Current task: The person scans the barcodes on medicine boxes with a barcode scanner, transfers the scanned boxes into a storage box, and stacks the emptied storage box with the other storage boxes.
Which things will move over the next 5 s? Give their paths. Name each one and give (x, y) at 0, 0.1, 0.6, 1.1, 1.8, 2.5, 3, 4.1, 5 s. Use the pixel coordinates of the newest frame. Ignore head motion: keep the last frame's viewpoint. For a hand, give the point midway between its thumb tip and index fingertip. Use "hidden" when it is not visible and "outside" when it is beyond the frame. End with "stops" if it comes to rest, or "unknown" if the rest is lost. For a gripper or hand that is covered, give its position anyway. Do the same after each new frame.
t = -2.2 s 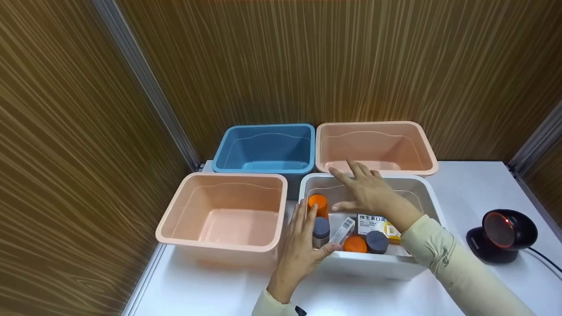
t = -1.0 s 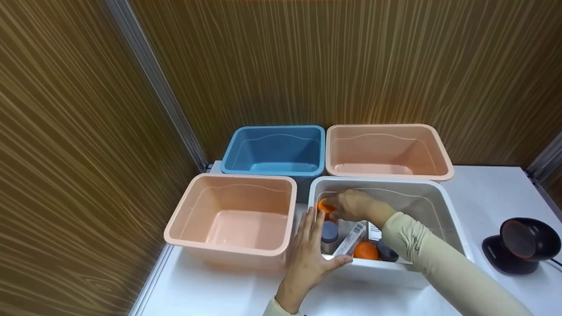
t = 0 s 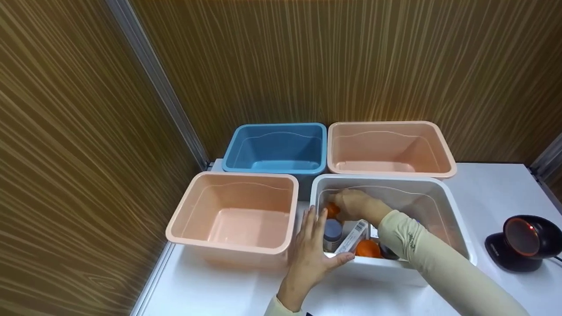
orange pill bottle: (333, 212) (335, 211) (347, 201) (374, 194) (436, 196) (499, 201) (502, 213) (490, 228) (486, 186)
right hand: (337, 211) (338, 210) (347, 195) (372, 184) (436, 183) (499, 184) (502, 201) (485, 213) (484, 168)

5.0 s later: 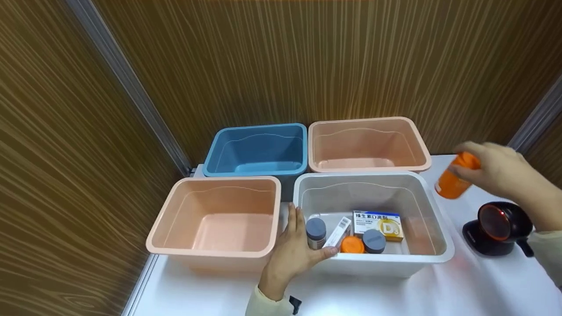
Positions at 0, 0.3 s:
orange pill bottle: (457, 176) (425, 159)
right hand: (455, 160) (424, 143)

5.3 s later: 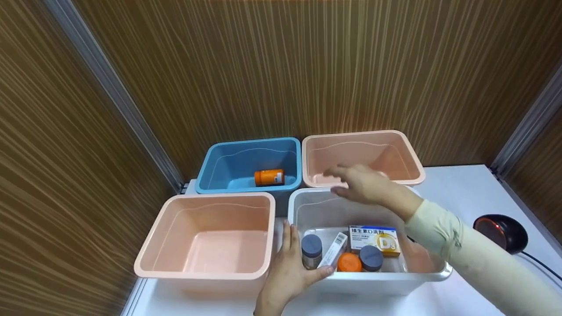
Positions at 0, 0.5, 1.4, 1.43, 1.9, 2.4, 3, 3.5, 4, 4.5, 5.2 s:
clear pill bottle with gray cap: (311, 251) (311, 251) (316, 244) (317, 243) (334, 213) (361, 200) (418, 191) (453, 194) (456, 215) (456, 230) (457, 236)
right hand: (331, 182) (317, 231) (315, 234) (316, 231) (332, 202) (362, 186) (418, 175) (452, 178) (452, 199) (453, 212) (452, 219)

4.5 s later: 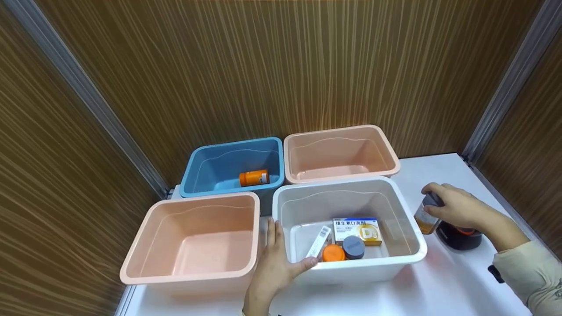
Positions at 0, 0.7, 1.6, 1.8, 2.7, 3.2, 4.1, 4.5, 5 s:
clear pill bottle with gray cap: (429, 214) (430, 220) (432, 169) (432, 174) (436, 204) (432, 199) (431, 199) stops
right hand: (426, 199) (425, 205) (439, 166) (439, 170) (437, 194) (432, 186) (435, 194) stops

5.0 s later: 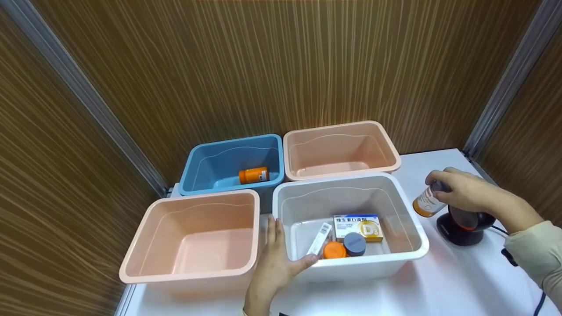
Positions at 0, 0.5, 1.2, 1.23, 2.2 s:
clear pill bottle with gray cap: (431, 199) (436, 197) (440, 208) (440, 209) (399, 158)
right hand: (434, 189) (436, 188) (442, 197) (441, 198) (400, 144)

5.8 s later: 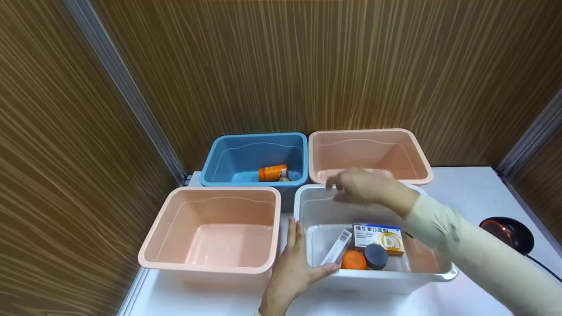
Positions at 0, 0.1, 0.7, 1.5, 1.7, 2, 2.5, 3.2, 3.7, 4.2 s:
clear pill bottle with gray cap: (376, 257) (376, 257) (376, 258) (375, 257) (378, 253) (375, 231) (377, 209) (394, 204) (420, 199) (452, 197)
right hand: (335, 194) (341, 206) (375, 258) (379, 256) (381, 247) (380, 224) (381, 202) (393, 190) (419, 185) (450, 186)

